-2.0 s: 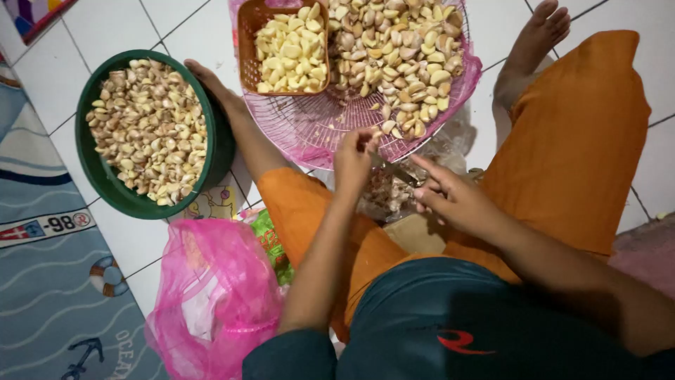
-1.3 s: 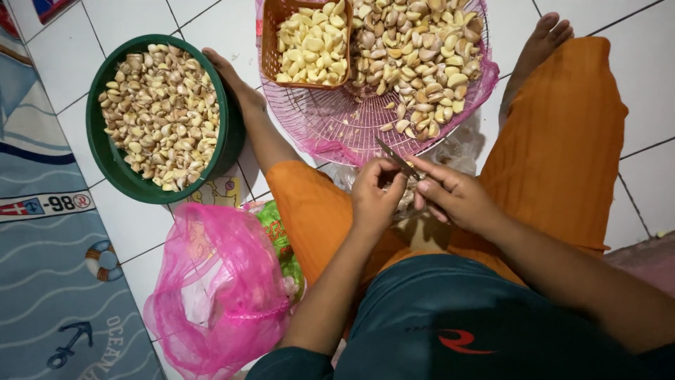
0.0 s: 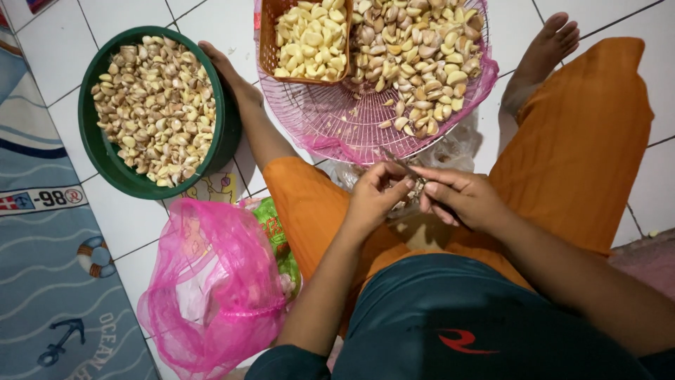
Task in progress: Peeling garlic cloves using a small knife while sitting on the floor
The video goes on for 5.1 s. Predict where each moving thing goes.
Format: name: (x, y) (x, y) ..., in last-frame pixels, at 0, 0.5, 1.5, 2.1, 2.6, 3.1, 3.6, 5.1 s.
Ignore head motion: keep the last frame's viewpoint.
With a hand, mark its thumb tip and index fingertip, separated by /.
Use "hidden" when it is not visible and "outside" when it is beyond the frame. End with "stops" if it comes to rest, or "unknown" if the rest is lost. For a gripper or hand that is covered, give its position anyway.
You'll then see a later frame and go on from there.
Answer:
small knife: (409, 171) (422, 179) (417, 198) (416, 162) (412, 161) (432, 153) (424, 174) (452, 160)
left hand: (412, 183)/(406, 167) (402, 178)/(396, 165) (382, 136)/(376, 126) (416, 175)/(407, 162) (412, 171)/(409, 170) (423, 168)/(419, 153) (409, 160)/(406, 148) (410, 167)/(413, 158)
right hand: (429, 186)/(414, 167) (433, 186)/(414, 165) (425, 207)/(407, 185) (436, 186)/(425, 151) (430, 181)/(421, 154) (444, 164)/(434, 153) (432, 183)/(418, 152) (464, 162)/(449, 146)

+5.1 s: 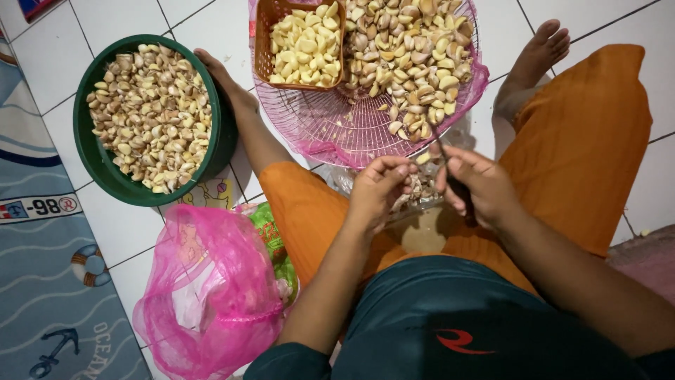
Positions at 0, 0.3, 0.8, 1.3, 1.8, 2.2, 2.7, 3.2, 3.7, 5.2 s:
small knife: (445, 161) (434, 165) (408, 178) (406, 177) (437, 183) (418, 173) (429, 187) (406, 186) (414, 195) (446, 158)
garlic clove: (409, 169) (409, 164) (406, 166) (400, 164) (400, 167) (402, 173) (383, 179) hidden hidden hidden
left hand: (404, 168)/(406, 159) (401, 168)/(409, 154) (403, 173)/(401, 168) (407, 182)/(401, 171) (404, 172)/(400, 163) (408, 179)/(398, 163) (376, 161)/(387, 158) (334, 52)/(342, 53) (373, 106)/(368, 99) (404, 179)/(400, 153)
right hand: (456, 162)/(442, 147) (446, 171)/(428, 159) (422, 193)/(412, 158) (420, 192)/(412, 164) (442, 173)/(428, 153) (431, 183)/(414, 166) (431, 185)/(416, 165) (424, 200)/(407, 176) (422, 206)/(409, 178) (453, 159)/(441, 138)

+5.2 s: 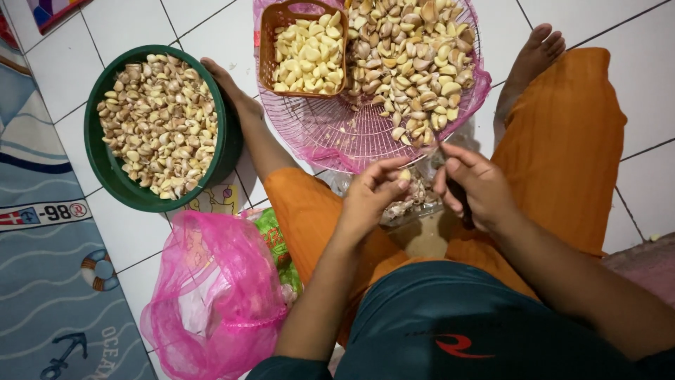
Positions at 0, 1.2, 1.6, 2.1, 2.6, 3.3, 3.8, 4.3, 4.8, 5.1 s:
small knife: (446, 164) (429, 186) (418, 186) (412, 200) (404, 208) (425, 172) (413, 204) (419, 181) (399, 176) (398, 182)
garlic clove: (404, 176) (405, 176) (386, 183) hidden hidden hidden hidden hidden hidden hidden
garlic clove: hidden hidden hidden hidden hidden hidden hidden (388, 118) (393, 178) (389, 172)
left hand: (405, 184)/(401, 158) (394, 173)/(399, 170) (401, 184)/(399, 172) (374, 107)/(378, 104) (386, 92)/(382, 91) (395, 162)/(401, 153) (377, 112)/(375, 115) (398, 128)/(389, 125) (399, 182)/(400, 176) (387, 177)/(397, 168)
right hand: (453, 164)/(442, 143) (434, 186)/(418, 165) (428, 190)/(412, 171) (423, 208)/(407, 187) (420, 217)/(402, 197) (434, 182)/(417, 156) (418, 213)/(401, 191) (430, 197)/(424, 157) (418, 195)/(404, 163) (414, 202)/(402, 167)

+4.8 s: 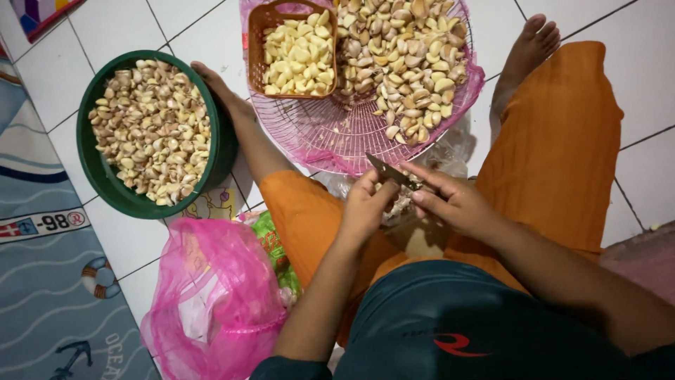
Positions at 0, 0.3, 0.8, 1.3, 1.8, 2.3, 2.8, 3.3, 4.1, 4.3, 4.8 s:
small knife: (398, 176) (397, 182) (434, 190) (422, 193) (432, 191) (402, 194) (398, 200) (389, 219) (404, 171) (406, 170) (432, 175)
garlic clove: (392, 177) (387, 171) (407, 185) (396, 189) (397, 188) hidden hidden hidden hidden hidden hidden
garlic clove: hidden hidden hidden hidden hidden hidden hidden (378, 141) (411, 158) (411, 160) (417, 166)
left hand: (398, 181)/(399, 175) (386, 177)/(396, 168) (402, 184)/(405, 172) (403, 200)/(393, 189) (398, 193)/(396, 169) (201, 77)/(246, 62) (396, 139)/(387, 131) (379, 142)/(378, 128) (409, 153)/(411, 154) (407, 160)/(413, 156) (400, 160)/(410, 163)
right hand: (418, 195)/(403, 162) (414, 202)/(401, 167) (434, 179)/(419, 156) (428, 197)/(405, 178) (435, 185)/(418, 161) (416, 208)/(398, 183) (417, 212)/(403, 175) (405, 232)/(393, 207) (425, 191)/(419, 152) (426, 192)/(417, 155) (440, 179)/(427, 158)

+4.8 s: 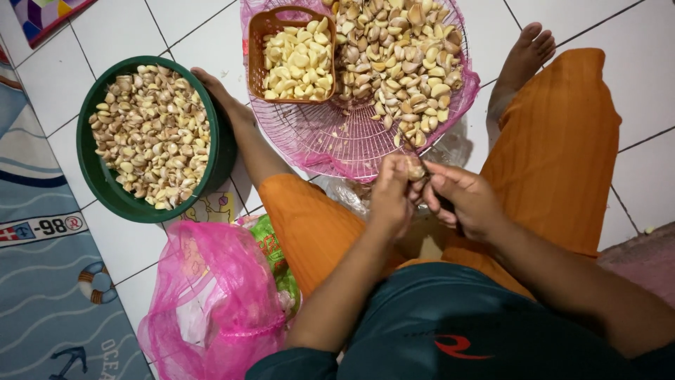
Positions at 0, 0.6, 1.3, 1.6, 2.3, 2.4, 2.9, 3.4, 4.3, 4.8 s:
small knife: (428, 175) (426, 159) (403, 167) (427, 162) (420, 180) (425, 184) (412, 195) (414, 170) (402, 169) (410, 180)
garlic clove: (413, 167) (385, 159) (405, 182) (383, 171) (402, 192) (398, 192) hidden hidden hidden hidden
garlic clove: hidden hidden hidden hidden hidden hidden hidden (391, 134) (405, 179) (396, 184)
left hand: (397, 161)/(407, 164) (380, 165)/(381, 149) (410, 184)/(401, 179) (378, 180)/(374, 172) (401, 199)/(385, 163) (398, 200)/(378, 155) (373, 126)/(376, 120) (397, 136)/(394, 132) (408, 180)/(410, 168) (400, 187)/(387, 151)
right hand: (436, 179)/(424, 159) (438, 172)/(422, 157) (420, 186)/(410, 165) (439, 173)/(425, 151) (426, 182)/(414, 162) (431, 179)/(419, 157) (419, 204)/(402, 182) (429, 190)/(425, 151) (422, 185)/(412, 167) (427, 190)/(413, 171)

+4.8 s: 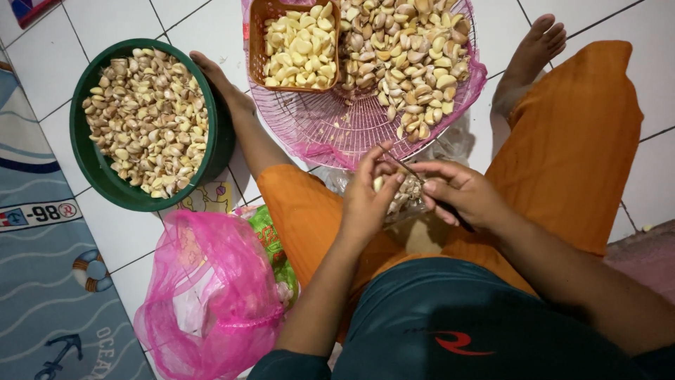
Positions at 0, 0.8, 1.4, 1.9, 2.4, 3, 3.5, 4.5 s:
small knife: (412, 174) (421, 181) (420, 196) (410, 168) (414, 168) (433, 186) (409, 173) (394, 199)
garlic clove: hidden hidden hidden (403, 152) (407, 176) (413, 186) (411, 185) hidden
left hand: (403, 180)/(390, 144) (325, 93)/(331, 84) (388, 105)/(371, 98) (398, 157)/(402, 147) (406, 179)/(398, 173) (408, 190)/(411, 175) (406, 190)/(401, 184) (401, 143)/(388, 137)
right hand: (429, 184)/(415, 165) (427, 188)/(410, 166) (416, 210)/(405, 174) (426, 186)/(421, 142) (430, 182)/(413, 160) (438, 180)/(421, 162) (430, 189)/(413, 167) (416, 213)/(398, 188)

